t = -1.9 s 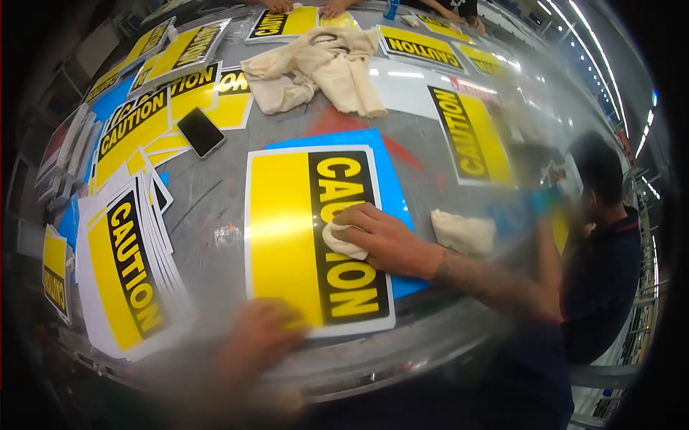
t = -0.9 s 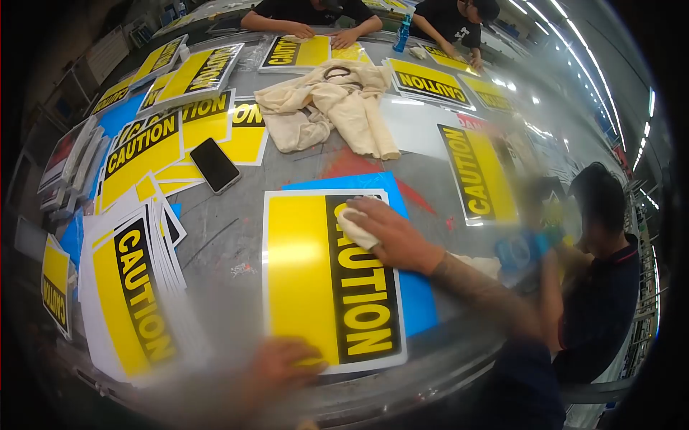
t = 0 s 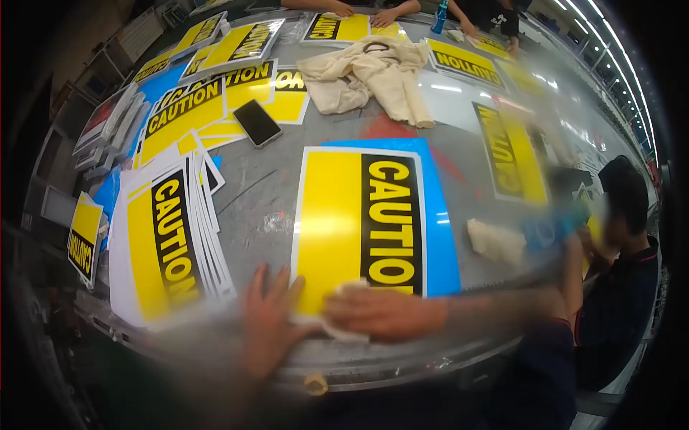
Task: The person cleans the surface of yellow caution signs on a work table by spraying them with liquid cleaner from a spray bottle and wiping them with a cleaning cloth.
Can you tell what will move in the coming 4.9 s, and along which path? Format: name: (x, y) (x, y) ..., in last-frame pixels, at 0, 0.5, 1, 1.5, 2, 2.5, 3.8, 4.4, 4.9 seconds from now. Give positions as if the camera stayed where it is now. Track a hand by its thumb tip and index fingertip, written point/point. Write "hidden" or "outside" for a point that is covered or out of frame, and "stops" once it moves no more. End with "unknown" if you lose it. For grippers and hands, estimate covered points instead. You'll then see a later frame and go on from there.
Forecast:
small white cleaning cloth: (347, 314) (336, 298) (317, 293) (304, 262) (308, 210) (303, 158) (405, 156) (382, 187) (383, 285)
left hand: (320, 328)/(297, 282) (308, 325)/(293, 275) (309, 328)/(280, 274) unknown
right hand: (360, 319)/(328, 313) (341, 311)/(310, 301) (332, 293)/(302, 288) (321, 267)/(297, 256) (324, 209)/(302, 203) (315, 163)/(301, 152) (411, 166)/(404, 146) (391, 199)/(379, 177) (404, 293)/(373, 279)

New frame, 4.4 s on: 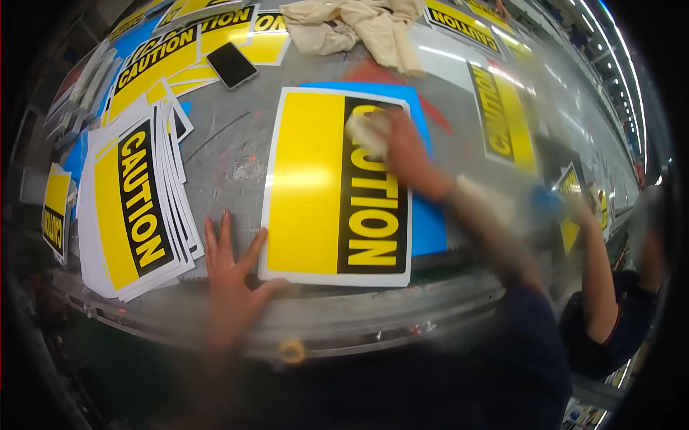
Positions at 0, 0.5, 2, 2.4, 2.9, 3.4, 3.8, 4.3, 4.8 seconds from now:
small white cleaning cloth: (366, 132) (364, 240) (398, 185) (377, 225) (305, 277) (301, 259) (318, 232) (321, 248) (302, 233)
left hand: (282, 285)/(265, 232) (284, 287)/(263, 235) (288, 281)/(279, 225) (294, 284)/(276, 229) (280, 286)/(268, 225) (282, 284)/(260, 219) stops
right hand: (375, 146)/(363, 121) (387, 249)/(354, 232) (403, 196)/(396, 175) (386, 230)/(372, 212) (310, 280)/(289, 272) (310, 258)/(285, 251) (332, 234)/(306, 222) (329, 250)/(306, 240) (310, 233)/(290, 227)

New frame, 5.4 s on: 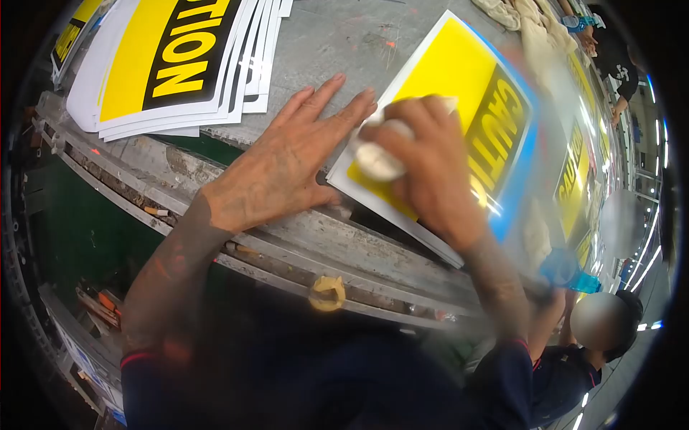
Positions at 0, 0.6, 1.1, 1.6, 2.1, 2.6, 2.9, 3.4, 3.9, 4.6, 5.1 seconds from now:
small white cleaning cloth: (381, 154) (358, 190) (489, 282) (455, 226) (529, 179) (518, 131) (474, 177) (498, 133) (486, 120) (522, 51) (520, 57)
left hand: (340, 207)/(373, 105) (329, 189)/(380, 104) (330, 202)/(393, 115) (351, 184)/(370, 127) (346, 206)/(370, 116) (346, 207)/(374, 120) (350, 207)/(371, 120) (352, 206)/(367, 125) (354, 203)/(367, 124) (343, 202)/(364, 124) (353, 203)/(377, 119)
right hand: (376, 167)/(368, 144) (368, 191)/(356, 182) (490, 288)/(482, 278) (456, 224)/(459, 208) (517, 192)/(523, 171) (510, 136)/(520, 120) (468, 192)/(476, 167) (495, 142)/(507, 121) (482, 131)/(488, 105) (519, 54)/(526, 45) (516, 59)/(523, 46)

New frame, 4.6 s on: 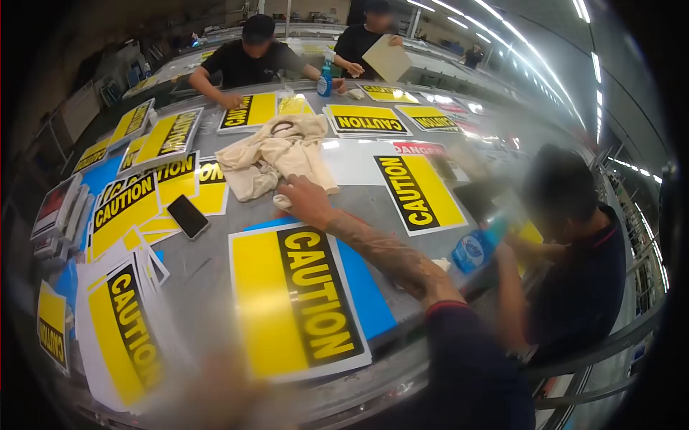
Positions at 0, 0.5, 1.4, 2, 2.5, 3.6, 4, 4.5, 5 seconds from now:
small white cleaning cloth: (283, 200) (279, 215) (291, 268) (318, 290) (326, 358) (307, 323) (324, 327) (316, 326) (316, 333)
left hand: (267, 386)/(240, 348) (266, 385)/(240, 344) (262, 386)/(241, 343) (267, 388)/(240, 344) (269, 389)/(240, 343) (293, 342)/(269, 299) (324, 350)/(301, 307) (318, 349)/(281, 303) (320, 357)/(303, 310)
right hand: (284, 204)/(281, 193) (279, 219)/(273, 207) (300, 272)/(284, 266) (313, 304)/(305, 285) (330, 373)/(314, 365) (340, 313)/(337, 303) (351, 320)/(342, 314) (357, 320)/(344, 287) (317, 368)/(317, 296)

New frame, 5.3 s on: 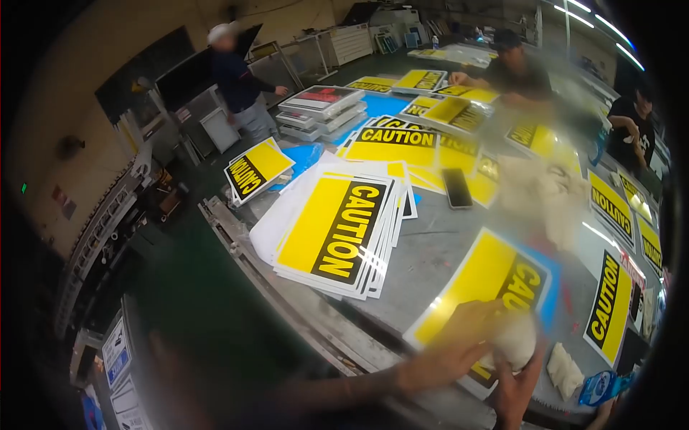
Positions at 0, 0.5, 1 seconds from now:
small white cleaning cloth: (515, 336) (501, 360) (526, 263)
left hand: (484, 344)/(504, 311) (495, 376)/(505, 354) (439, 372)/(459, 323)
right hand: (498, 357)/(531, 320) (485, 381)/(508, 338) (521, 268)/(524, 248)

